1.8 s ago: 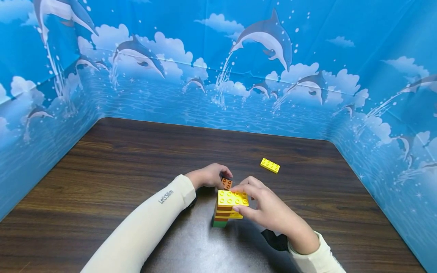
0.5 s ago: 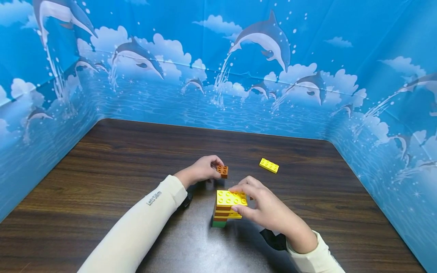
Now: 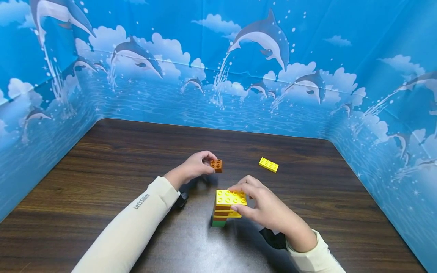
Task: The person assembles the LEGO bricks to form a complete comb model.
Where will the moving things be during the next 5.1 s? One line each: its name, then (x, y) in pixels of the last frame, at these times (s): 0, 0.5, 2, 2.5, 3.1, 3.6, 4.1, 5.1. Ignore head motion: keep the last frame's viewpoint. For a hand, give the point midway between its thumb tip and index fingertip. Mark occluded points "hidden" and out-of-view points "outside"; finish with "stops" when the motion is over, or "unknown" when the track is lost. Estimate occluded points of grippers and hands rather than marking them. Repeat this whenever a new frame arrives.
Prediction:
brown 2x2 LEGO brick: (216, 165) (215, 162) (218, 177) (222, 186) (224, 191) stops
left hand: (211, 167) (210, 164) (213, 179) (217, 187) (219, 192) stops

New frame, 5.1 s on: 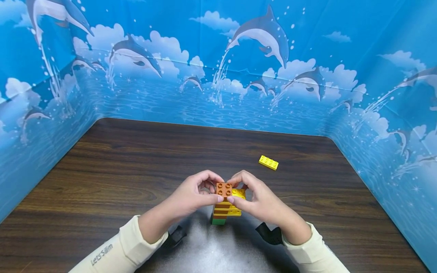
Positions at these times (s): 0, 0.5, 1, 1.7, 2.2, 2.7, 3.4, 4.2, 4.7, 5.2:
yellow 2x4 LEGO plate: (268, 162) (268, 162) (268, 162) (268, 162) (268, 162) (267, 160) (267, 162) (263, 156) (256, 160) (249, 169)
right hand: (223, 193) (223, 192) (224, 193) (232, 183) (244, 162) (255, 155) (263, 161) (260, 158) (251, 162) (243, 170)

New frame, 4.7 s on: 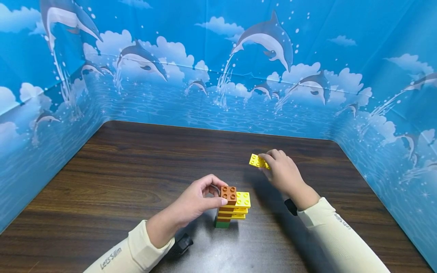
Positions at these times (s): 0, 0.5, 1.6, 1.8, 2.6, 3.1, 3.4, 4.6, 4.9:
yellow 2x4 LEGO plate: (260, 162) (253, 172) (238, 190) stops
left hand: (222, 194) (222, 194) (221, 193) (221, 194) (220, 191) (220, 189) (220, 190) (214, 186) (210, 193)
right hand: (255, 164) (248, 173) (230, 191) (228, 192) (228, 193) (230, 194) (230, 195) (237, 190) (243, 196)

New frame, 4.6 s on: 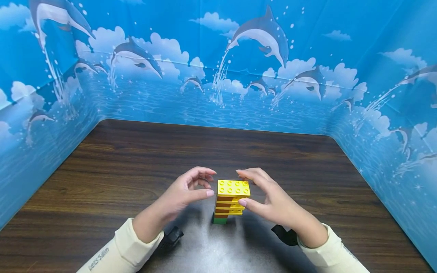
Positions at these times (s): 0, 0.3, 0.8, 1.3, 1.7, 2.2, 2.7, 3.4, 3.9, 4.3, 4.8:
brown 2x2 LEGO brick: (225, 199) (225, 199) (225, 199) (224, 199) (225, 199) (222, 189) (222, 166) (221, 152) stops
yellow 2x4 LEGO plate: (234, 188) (234, 188) (234, 188) (233, 188) (234, 188) (231, 178) (229, 156) (227, 145) stops
LEGO comb model with green handle: (226, 206) (226, 206) (226, 206) (226, 207) (226, 206) (225, 200) (226, 185) (224, 173) stops
left hand: (210, 184) (207, 191) (211, 201) (214, 205) (215, 205) (215, 200) (214, 186) (211, 173) (213, 171) stops
right hand: (233, 187) (239, 192) (236, 201) (233, 206) (233, 205) (233, 199) (234, 184) (232, 172) stops

